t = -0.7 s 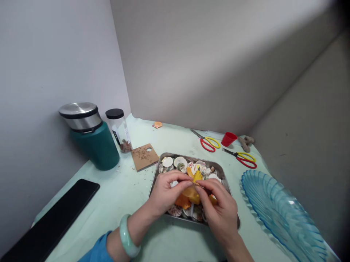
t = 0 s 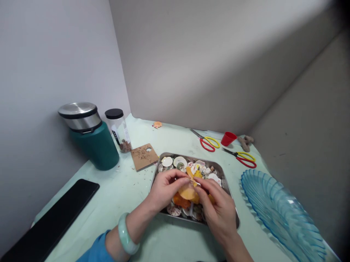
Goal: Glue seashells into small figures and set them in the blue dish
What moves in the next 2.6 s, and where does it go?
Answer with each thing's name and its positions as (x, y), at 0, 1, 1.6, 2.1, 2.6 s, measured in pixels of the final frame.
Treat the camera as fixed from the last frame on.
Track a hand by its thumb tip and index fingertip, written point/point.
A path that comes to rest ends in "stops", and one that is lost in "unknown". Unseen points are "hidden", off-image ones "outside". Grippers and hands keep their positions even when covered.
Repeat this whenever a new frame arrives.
orange seashell figure: (188, 191) (261, 192) (260, 194) (258, 196) (251, 185)
left hand: (189, 179)/(189, 181) (182, 176)/(184, 178) (184, 188)/(183, 191) stops
right hand: (198, 188)/(194, 182) (276, 194)/(274, 192) (271, 193)/(266, 195) (264, 201)/(265, 196) (264, 196)/(258, 185)

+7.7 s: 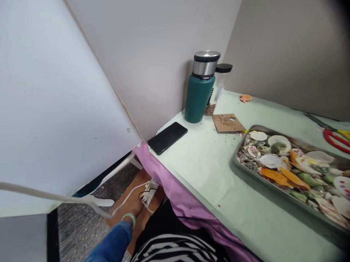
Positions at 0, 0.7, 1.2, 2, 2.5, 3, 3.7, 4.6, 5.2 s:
yellow hot glue gun: hidden hidden outside outside (327, 175) (346, 171) outside stops
purple-patterned shell with white inside: (271, 161) (271, 161) (271, 161) (287, 159) hidden hidden hidden hidden hidden

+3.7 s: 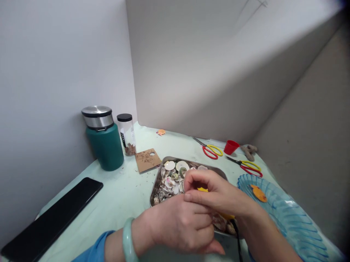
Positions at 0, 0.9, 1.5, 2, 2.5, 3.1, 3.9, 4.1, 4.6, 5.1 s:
yellow hot glue gun: (203, 191) (203, 191) (203, 191) (203, 191) (205, 191) (226, 172) (217, 173) (220, 174) (224, 170) (214, 173)
white scallop shell with orange tinge: hidden hidden hidden hidden hidden hidden hidden hidden (187, 180) (192, 191)
left hand: (224, 256)/(202, 234) (209, 227)/(200, 224) (200, 202)/(193, 211) (170, 186)/(171, 190) (171, 181)/(175, 182) (180, 187)/(179, 190) (186, 179)/(185, 180) (185, 184)/(185, 181) (187, 182)/(186, 177) (196, 184)/(194, 185)
right hand: (185, 196)/(190, 197) (186, 177)/(195, 188) (182, 174)/(192, 187) (198, 176)/(201, 183) (213, 197)/(213, 192) (212, 179)/(209, 175) (205, 185)/(207, 185) (205, 184)/(208, 183) (207, 180)/(207, 173) (200, 183)/(202, 184)

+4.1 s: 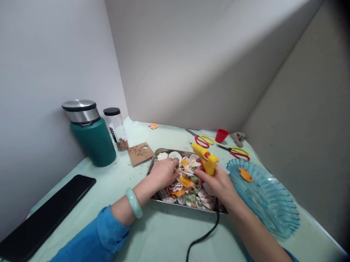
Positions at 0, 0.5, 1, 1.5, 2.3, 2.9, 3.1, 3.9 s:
yellow hot glue gun: (207, 158) (209, 154) (201, 157) (203, 163) (194, 170) (197, 169) (198, 169) (201, 169)
white scallop shell with orange tinge: hidden (177, 168) (182, 177) (175, 165) (174, 167) (174, 167) (174, 166) (173, 161)
left hand: (177, 172)/(177, 169) (178, 169)/(177, 165) (185, 170)/(184, 172) (174, 163)/(171, 160) (173, 162)/(169, 161) (172, 161)/(169, 162) (172, 161)/(169, 162) (171, 158)/(166, 158)
right hand: (195, 169)/(198, 169) (196, 166)/(197, 160) (189, 169)/(192, 170) (197, 175)/(194, 170) (189, 181)/(188, 181) (190, 178)/(189, 175) (191, 177)/(189, 175) (193, 175)/(193, 172)

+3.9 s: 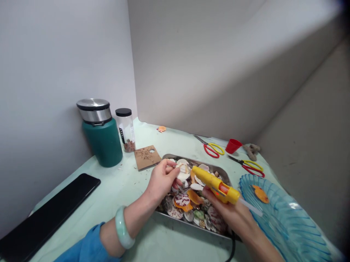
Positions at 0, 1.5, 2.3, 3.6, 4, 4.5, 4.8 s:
yellow hot glue gun: (217, 186) (219, 182) (220, 188) (226, 187) (225, 188) (222, 193) (223, 188)
white scallop shell with orange tinge: (183, 171) (185, 174) (195, 189) (197, 194) (196, 193) stops
left hand: (182, 167)/(176, 166) (184, 168)/(180, 169) (194, 181)/(191, 179) (200, 184)/(193, 186) (199, 183)/(193, 184) (195, 177)/(192, 185) (196, 179)/(192, 182)
right hand: (205, 190)/(204, 186) (207, 189)/(205, 188) (205, 189)/(206, 191) (210, 188)/(210, 187) (210, 189)/(211, 191) (209, 194)/(209, 190) (209, 188)/(208, 187)

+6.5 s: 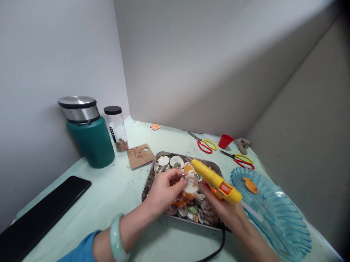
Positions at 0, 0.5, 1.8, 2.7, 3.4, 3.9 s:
yellow hot glue gun: (217, 182) (218, 181) (209, 184) hidden (208, 186) (208, 186)
white scallop shell with orange tinge: (191, 185) (187, 180) (178, 173) (177, 170) (178, 174) (178, 174)
left hand: (190, 181)/(187, 181) (187, 173)/(183, 177) (179, 166)/(175, 170) (177, 165)/(172, 169) (179, 166)/(177, 171) (179, 166)/(175, 171)
right hand: (200, 185)/(201, 183) (201, 185)/(201, 183) (198, 188)/(196, 189) unknown

